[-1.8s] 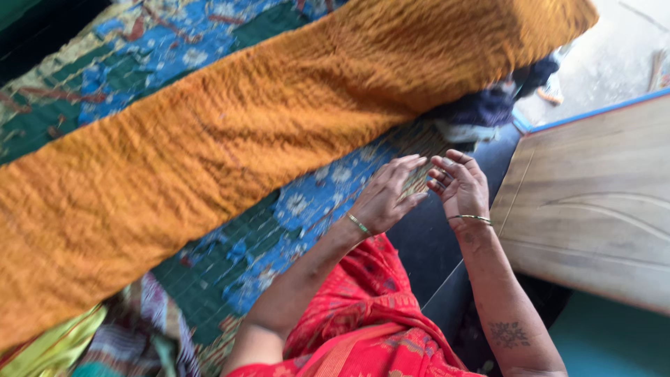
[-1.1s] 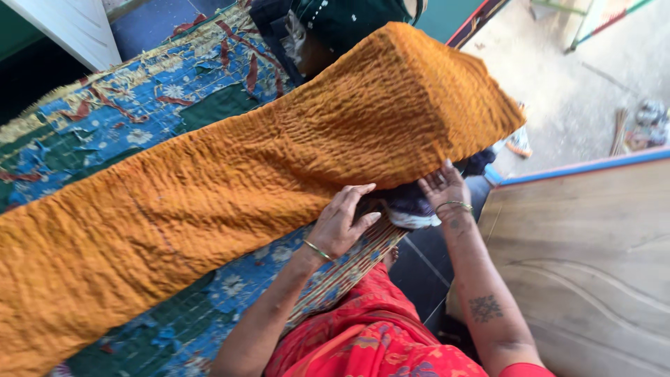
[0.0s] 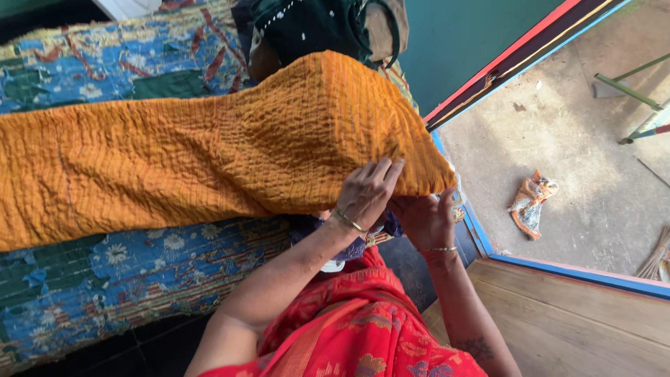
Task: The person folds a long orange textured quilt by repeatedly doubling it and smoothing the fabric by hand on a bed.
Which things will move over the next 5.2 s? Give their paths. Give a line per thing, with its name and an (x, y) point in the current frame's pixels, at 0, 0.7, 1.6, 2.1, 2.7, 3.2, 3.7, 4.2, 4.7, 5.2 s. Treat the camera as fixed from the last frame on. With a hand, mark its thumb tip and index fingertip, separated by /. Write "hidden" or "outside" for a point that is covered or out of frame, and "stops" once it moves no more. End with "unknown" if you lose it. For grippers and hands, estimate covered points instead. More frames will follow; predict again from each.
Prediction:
orange textured quilt: (236, 152) (240, 144) (347, 78) (320, 132) (320, 139) (293, 140) (285, 143) (230, 161) (237, 157) (233, 149)
left hand: (387, 179)/(398, 160) (420, 166)/(424, 142) (472, 135)/(474, 124) (462, 136)/(461, 129) (529, 139)/(520, 118) (422, 86)/(390, 64) (385, 81)/(368, 61) (322, 99)/(336, 82) (313, 58)/(317, 34) (268, 99)/(272, 110)
right hand: (456, 185)/(402, 170) (431, 80)/(405, 83) outside (413, 44)/(401, 34) (477, 50)/(466, 49) (490, 21)/(473, 20) (446, 24)/(433, 20) (362, 34)/(336, 50) (380, 116)/(364, 105) (350, 168)/(331, 148)

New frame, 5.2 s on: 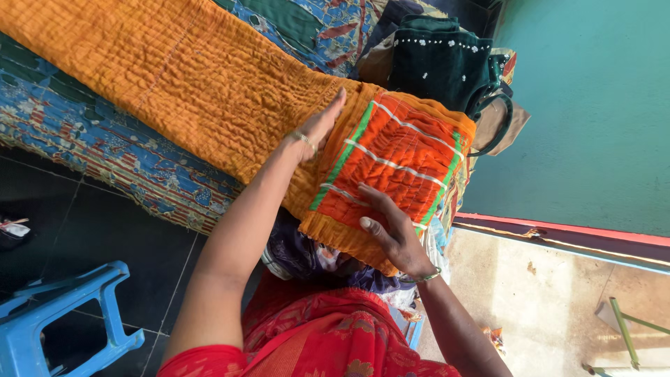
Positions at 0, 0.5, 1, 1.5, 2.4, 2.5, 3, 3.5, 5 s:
orange textured quilt: (283, 115) (287, 116) (289, 121) (290, 125) (272, 126) (269, 119) (279, 135) (343, 174) (336, 167)
left hand: (347, 100)/(342, 108) (362, 133)/(346, 102) (344, 150)/(332, 133) (390, 164)/(387, 128) (373, 232)/(366, 196) (368, 228)/(362, 194) (386, 262)/(394, 228) (471, 335)/(483, 304) (459, 181)/(464, 158)
right hand: (361, 222)/(361, 189) (429, 189)/(464, 172) (423, 212)/(424, 204) (451, 200)/(447, 187) (426, 216)/(427, 200) (439, 211)/(433, 199) (436, 151)/(429, 138) (531, 205)/(534, 192) (499, 235)/(513, 194)

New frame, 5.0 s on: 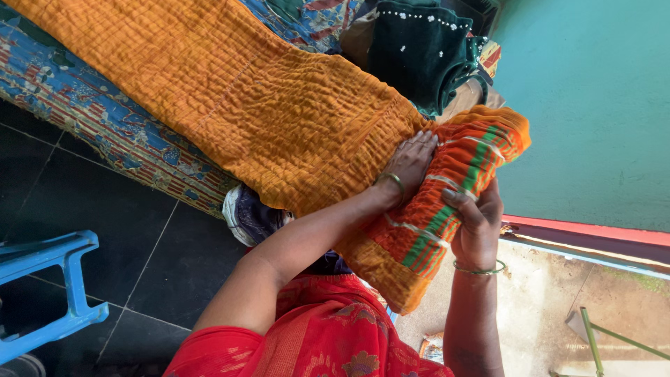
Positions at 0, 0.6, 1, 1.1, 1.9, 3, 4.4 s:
orange textured quilt: (304, 126) (274, 111) (273, 111) (271, 112) (270, 102) (262, 104) (268, 101)
left hand: (429, 156)/(435, 133) (339, 237)/(349, 224) (323, 250)/(337, 230) (345, 253)/(343, 231) (315, 219)/(316, 208) (323, 167)/(300, 141) (367, 222)/(337, 161)
right hand: (453, 195)/(471, 156) (366, 141)/(400, 114) (360, 136)/(382, 123) (358, 136)/(372, 125) (437, 140)/(447, 128) (366, 148)/(369, 121) (341, 137)/(350, 95)

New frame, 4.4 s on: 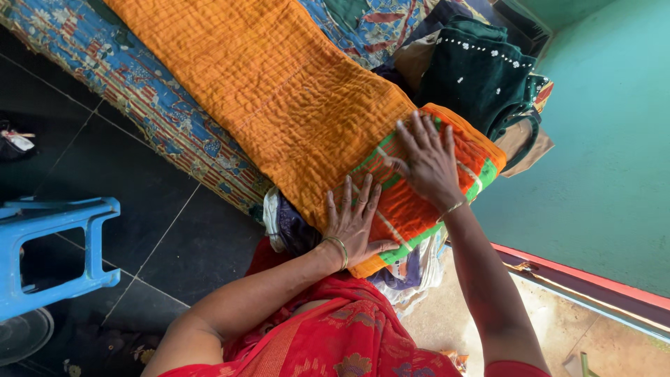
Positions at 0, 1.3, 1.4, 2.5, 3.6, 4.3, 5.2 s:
orange textured quilt: (319, 115) (316, 118) (315, 117) (320, 132) (356, 158) (308, 122) (304, 115)
left hand: (397, 250)/(376, 184) (387, 231)/(381, 186) (392, 235)/(389, 184) (416, 191)/(415, 149) (478, 194)/(481, 167) (333, 205)/(371, 226) (300, 199)/(305, 195)
right hand: (386, 161)/(400, 120) (377, 198)/(388, 163) (386, 177)/(397, 144) (426, 220)/(427, 218) (465, 276)/(506, 248) (375, 182)/(409, 167) (366, 162)/(385, 130)

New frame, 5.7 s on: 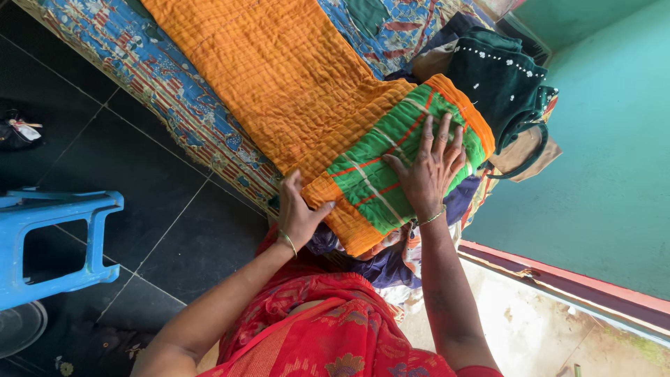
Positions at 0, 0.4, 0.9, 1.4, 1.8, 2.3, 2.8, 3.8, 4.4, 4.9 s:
orange textured quilt: (325, 110) (329, 108) (334, 105) (348, 117) (388, 146) (360, 132) (347, 104) (327, 102) (318, 81) (316, 78)
left hand: (330, 201)/(297, 169) (393, 199)/(383, 153) (404, 189)/(402, 144) (433, 182)/(434, 134) (504, 220)/(513, 173) (452, 152)/(476, 152) (415, 135)/(417, 114) (407, 125)/(395, 100) (397, 203)/(402, 160) (329, 182)/(311, 164)
right hand: (386, 158)/(430, 117) (398, 191)/(451, 173) (411, 187)/(423, 185) (440, 206)/(464, 187) (519, 256)/(544, 234) (467, 194)/(488, 171) (419, 195)/(435, 183) (413, 188)/(411, 186) (403, 181)/(408, 174) (399, 178)/(406, 174)

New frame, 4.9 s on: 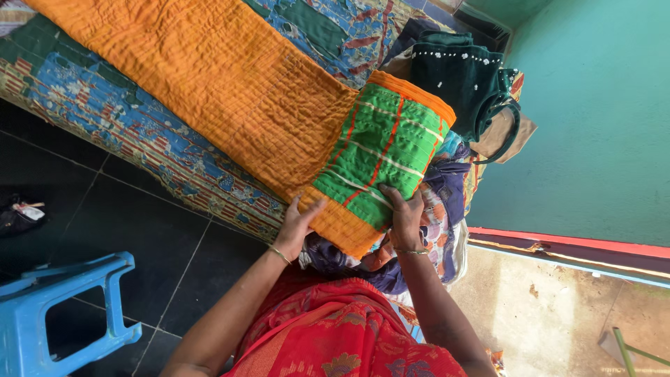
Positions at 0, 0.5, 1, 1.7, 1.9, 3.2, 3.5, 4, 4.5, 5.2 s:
orange textured quilt: (288, 110) (292, 114) (289, 113) (292, 119) (323, 126) (389, 148) (385, 149) (367, 149) (335, 145) (247, 116)
left hand: (321, 203)/(302, 189) (330, 194)/(302, 165) (365, 212)/(354, 169) (354, 199)/(367, 173) (396, 223)/(406, 196) (453, 264)/(460, 222) (454, 261)/(462, 222) (442, 236)/(437, 201) (381, 217)/(374, 173) (150, 126)/(133, 81)
right hand: (385, 185)/(392, 180) (378, 180)/(400, 174) (379, 185)/(391, 180) (388, 138)/(401, 128) (437, 154)/(440, 135) (426, 185)/(448, 148) (429, 170)/(451, 136) (428, 194)/(448, 156) (415, 178)/(441, 148) (164, 103)/(180, 57)

